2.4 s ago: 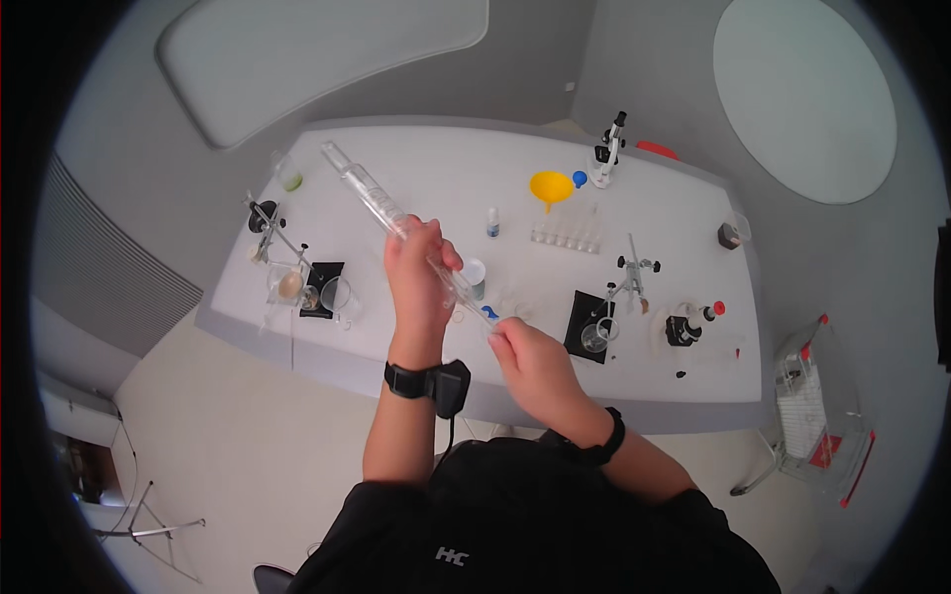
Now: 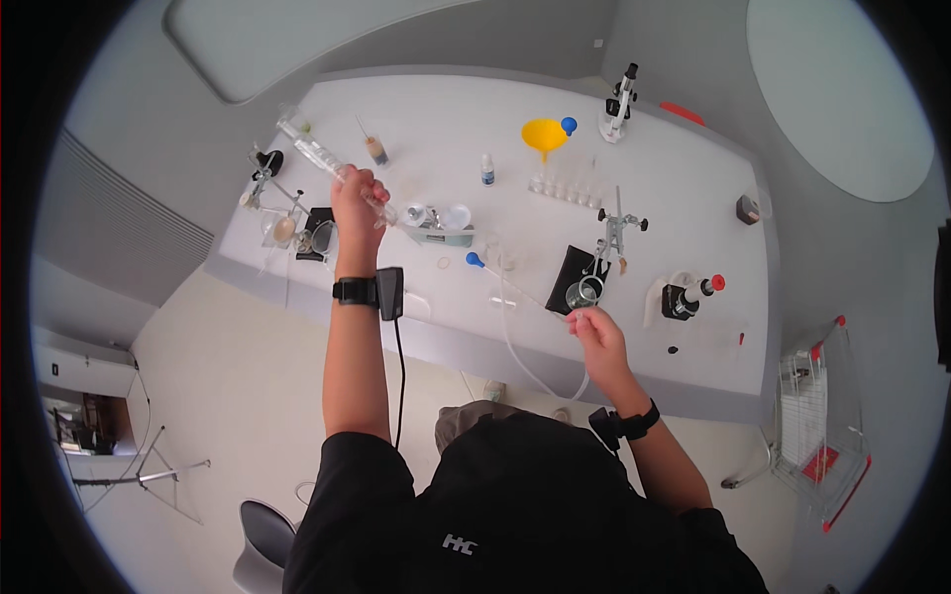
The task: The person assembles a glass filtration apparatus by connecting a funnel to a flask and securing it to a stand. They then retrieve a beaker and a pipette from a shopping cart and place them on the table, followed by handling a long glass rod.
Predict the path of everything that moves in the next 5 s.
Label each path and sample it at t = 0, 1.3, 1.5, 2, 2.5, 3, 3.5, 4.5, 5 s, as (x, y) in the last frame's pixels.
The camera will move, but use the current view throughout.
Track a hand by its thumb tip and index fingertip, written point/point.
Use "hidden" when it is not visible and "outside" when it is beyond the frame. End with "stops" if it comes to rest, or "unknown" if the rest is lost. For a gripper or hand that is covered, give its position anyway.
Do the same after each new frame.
clear glass condenser tube: (345, 175) (237, 282) (241, 281) (281, 234) (338, 262) (353, 305) (509, 368) (710, 274) (732, 299)
translucent rubber hose: (538, 380) (483, 329) (481, 334) (491, 319) (504, 257) (557, 373) (715, 508) (848, 312) (771, 301)
left hand: (365, 169)/(359, 174) (264, 276)/(255, 277) (270, 275)/(262, 276) (317, 243)/(307, 241) (364, 338)/(361, 310) (387, 376)/(385, 355) (537, 422)/(529, 396) (717, 316)/(711, 300) (738, 313)/(732, 308)
right hand: (576, 319)/(570, 318) (468, 280)/(469, 279) (466, 278)/(467, 271) (481, 299)/(480, 285) (490, 208)/(459, 213) (677, 312)/(639, 318) (826, 544)/(812, 535) (924, 318)/(922, 309) (774, 370)/(772, 371)

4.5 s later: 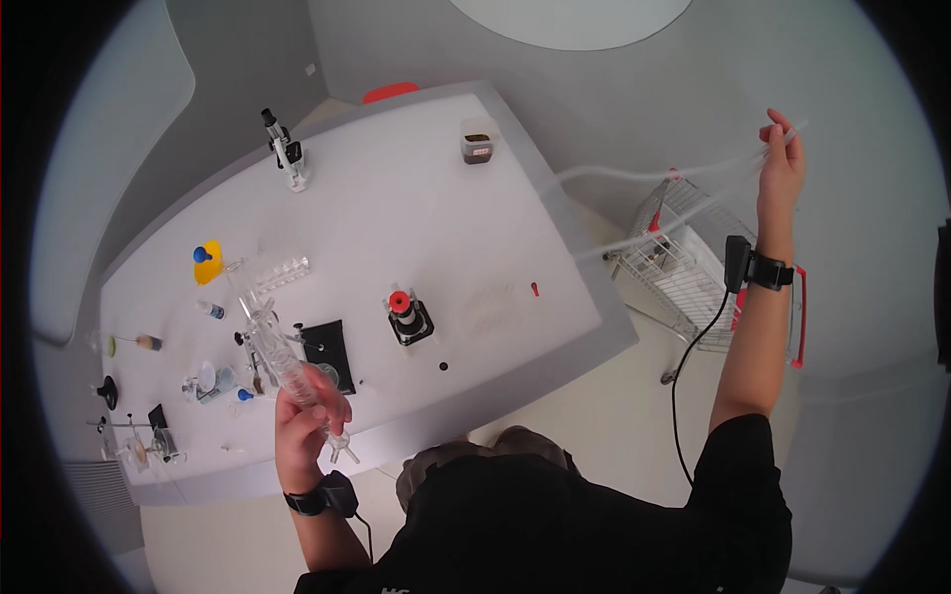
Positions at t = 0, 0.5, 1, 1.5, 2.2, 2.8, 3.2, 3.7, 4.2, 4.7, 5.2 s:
clear glass condenser tube: (290, 371) (370, 348) (385, 380) (258, 421) (287, 391) (277, 365) (293, 356) (284, 357) (277, 361) stops
translucent rubber hose: (654, 178) (564, 215) (546, 175) stops
left hand: (322, 413)/(322, 386) (382, 363)/(391, 348) (408, 397)/(411, 378) (285, 422)/(269, 418) (315, 414)/(291, 396) (301, 383)/(284, 362) (301, 384)/(289, 364) (297, 388)/(286, 367) (295, 388)/(285, 367) (264, 348)/(276, 372) (261, 355)/(264, 364)
right hand: (773, 127)/(763, 116) (603, 288)/(602, 290) (578, 351)/(573, 336) (548, 376)/(542, 369) (283, 410)/(277, 389) (265, 380)/(258, 358) (299, 316)/(285, 295) (298, 344)/(292, 332) (266, 383)/(256, 357) (272, 376)/(261, 350) (274, 375)/(262, 346)

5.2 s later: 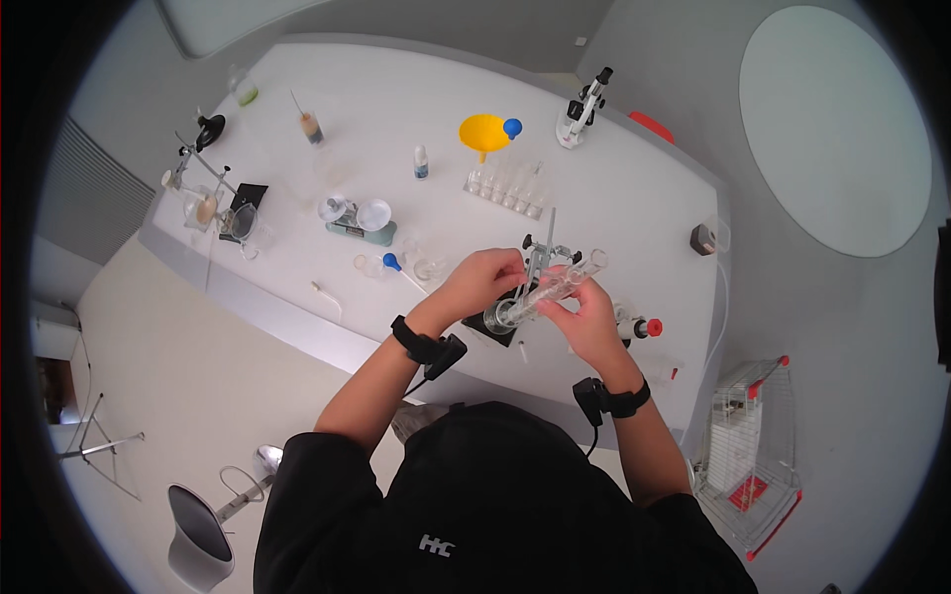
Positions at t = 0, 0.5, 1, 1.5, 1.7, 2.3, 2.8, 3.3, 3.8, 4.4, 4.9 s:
left hand: (528, 272)/(514, 278) (522, 265)/(515, 289) (524, 272)/(515, 277) (526, 271)/(518, 291) (524, 276)/(514, 276) (530, 274)/(516, 287) (525, 269)/(511, 291) (527, 281)/(519, 286) (521, 288)/(518, 281) (510, 285)/(518, 278) (506, 271)/(502, 286)

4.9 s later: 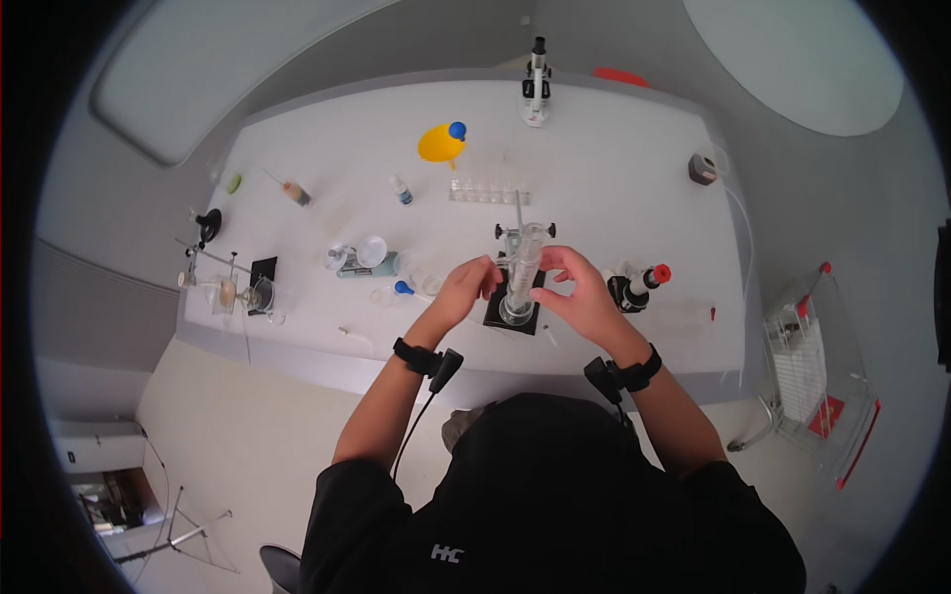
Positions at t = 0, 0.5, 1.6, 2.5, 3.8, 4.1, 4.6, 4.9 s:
clear glass condenser tube: (523, 272) (481, 280) (485, 271) (511, 277) stops
left hand: (493, 266)/(495, 281) (483, 262)/(486, 275) (497, 316)/(493, 306) (523, 300)/(514, 306) (543, 429)/(530, 431) (479, 464)/(474, 464) (501, 421)/(493, 418) (510, 335)/(488, 320)
right hand: (534, 293)/(538, 256) (501, 313)/(509, 295) (555, 340)/(560, 315) (613, 400)/(616, 388) (661, 496)/(658, 493) (648, 548)/(649, 550) (660, 506)/(661, 509) (664, 522)/(665, 527)

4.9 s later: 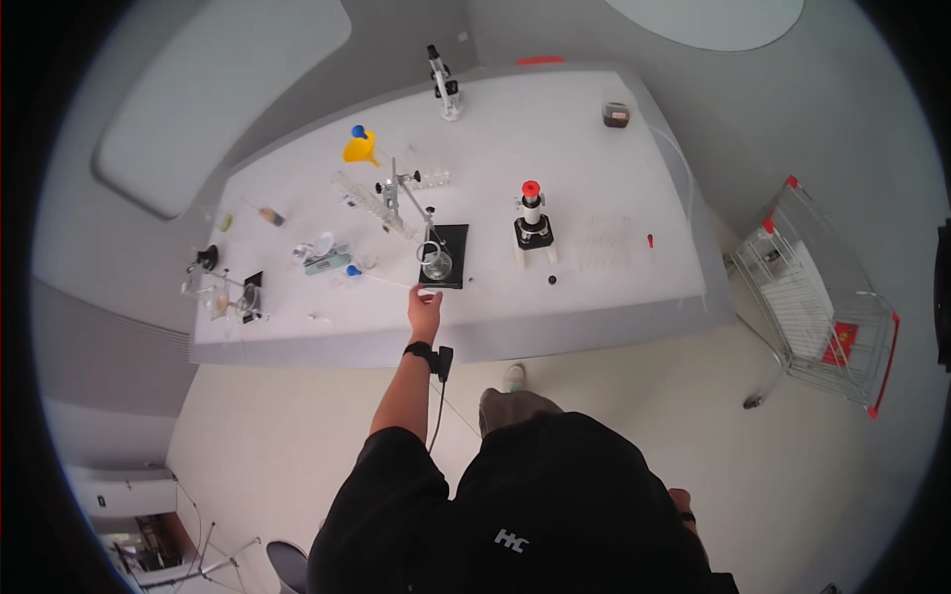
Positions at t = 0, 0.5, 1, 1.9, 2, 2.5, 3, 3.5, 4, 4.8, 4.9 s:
left hand: (442, 295)/(423, 287) (449, 284)/(426, 271) (455, 307)/(424, 295) (586, 328)/(577, 316) (567, 293)/(557, 283) (563, 262)/(554, 250) (565, 262)/(553, 248) (540, 413)/(542, 404) (502, 449)/(503, 440) (425, 489)/(429, 491) (414, 478)/(417, 479)
right hand: (665, 486)/(667, 491) (666, 451)/(668, 448) (677, 474)/(675, 475) (706, 498)/(705, 503) (704, 504)/(706, 507) (763, 447)/(762, 452) (756, 451)/(761, 452) (692, 503)/(694, 508) (703, 461)/(702, 464) (643, 460)/(641, 464) (631, 463)/(629, 467)

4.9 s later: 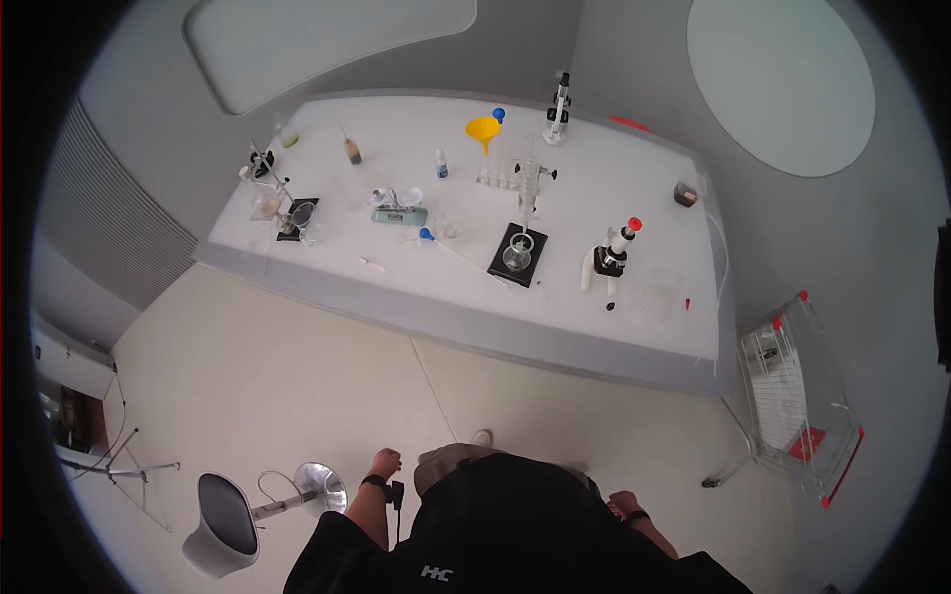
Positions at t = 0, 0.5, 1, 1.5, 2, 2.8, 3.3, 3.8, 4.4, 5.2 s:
small clear glass vessel: hidden hidden hidden hidden (791, 396) (791, 396) (791, 396) (789, 395) (799, 393) (826, 372)
left hand: (398, 454)/(399, 456) (404, 446)/(406, 449) (437, 436)/(438, 442) (588, 417)/(583, 421) (740, 376)/(737, 375) (785, 361)/(788, 350) (782, 373)/(784, 354) (783, 373)/(781, 355) (782, 375)/(780, 356) (811, 379)/(814, 365)
right hand: (609, 496)/(607, 499) (612, 494)/(609, 497) (631, 523)/(633, 523) (652, 571)/(649, 573) (656, 555)/(654, 556) (803, 408)/(800, 410) (777, 403)/(779, 404) (778, 402)/(779, 404) (789, 401)/(786, 408) (817, 374)/(812, 382)

